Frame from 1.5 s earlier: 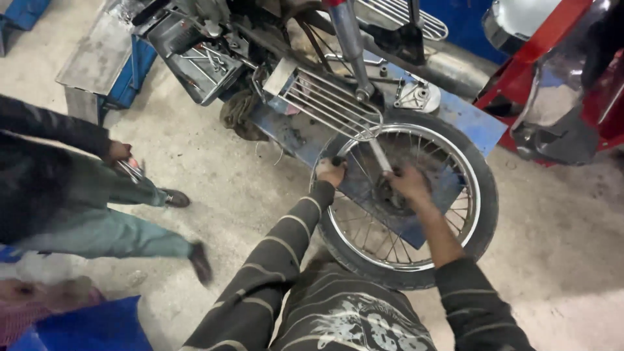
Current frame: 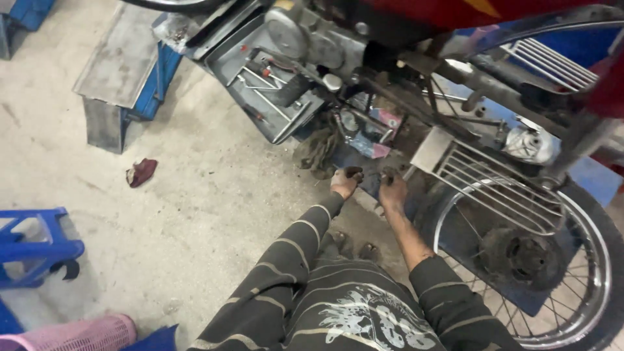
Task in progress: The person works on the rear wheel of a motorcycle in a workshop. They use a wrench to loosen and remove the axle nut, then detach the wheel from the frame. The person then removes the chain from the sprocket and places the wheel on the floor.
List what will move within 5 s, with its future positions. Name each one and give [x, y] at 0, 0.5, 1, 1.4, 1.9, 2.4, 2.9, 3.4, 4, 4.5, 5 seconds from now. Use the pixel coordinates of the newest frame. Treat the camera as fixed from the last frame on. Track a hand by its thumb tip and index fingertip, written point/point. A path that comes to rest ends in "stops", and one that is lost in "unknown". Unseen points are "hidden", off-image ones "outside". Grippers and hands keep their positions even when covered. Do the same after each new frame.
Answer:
small black rubber damper: [353, 173] [369, 183] [387, 195] [403, 205] [507, 284] [502, 265] [518, 299] [515, 299] hidden hidden hidden
small black rubber damper: [387, 178] hidden hidden hidden [580, 336] [619, 308] [603, 310] [591, 308] [568, 296] [558, 286] hidden
left hand: [359, 175]/[361, 170] [328, 153]/[330, 157] [376, 169]/[371, 165] [413, 208]/[406, 197] [525, 289]/[506, 268] [518, 264]/[496, 254] [533, 301]/[512, 290] [528, 298]/[512, 289] [533, 272]/[519, 259] [542, 275]/[532, 261] [538, 275]/[528, 261]
right hand: [387, 173]/[390, 172] [325, 152]/[328, 156] [362, 161]/[361, 167] [447, 221]/[449, 221] [571, 319]/[564, 313] [618, 299]/[607, 293] [601, 302]/[591, 296] [589, 303]/[580, 295] [561, 292]/[567, 288] [551, 282]/[566, 281] [545, 277]/[553, 275]

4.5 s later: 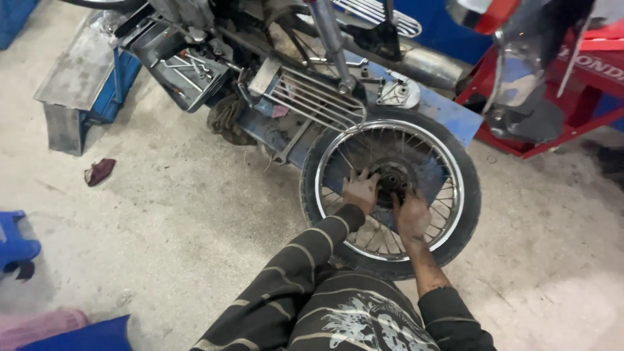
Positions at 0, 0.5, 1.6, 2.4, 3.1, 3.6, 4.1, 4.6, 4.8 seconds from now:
left hand: [379, 184]/[376, 177] [378, 186]/[375, 177] [379, 186]/[374, 175] [379, 186]/[379, 177] [384, 187]/[379, 172] [386, 186]/[376, 181] [383, 184]/[377, 184] [388, 183]/[376, 179] [400, 185]/[387, 176]
right hand: [393, 193]/[405, 191] [392, 192]/[401, 191] [393, 192]/[401, 179] [405, 189]/[407, 183] [411, 197]/[409, 191] [402, 197]/[405, 187] [404, 202]/[405, 196] [405, 204]/[406, 195] [407, 206]/[410, 195]

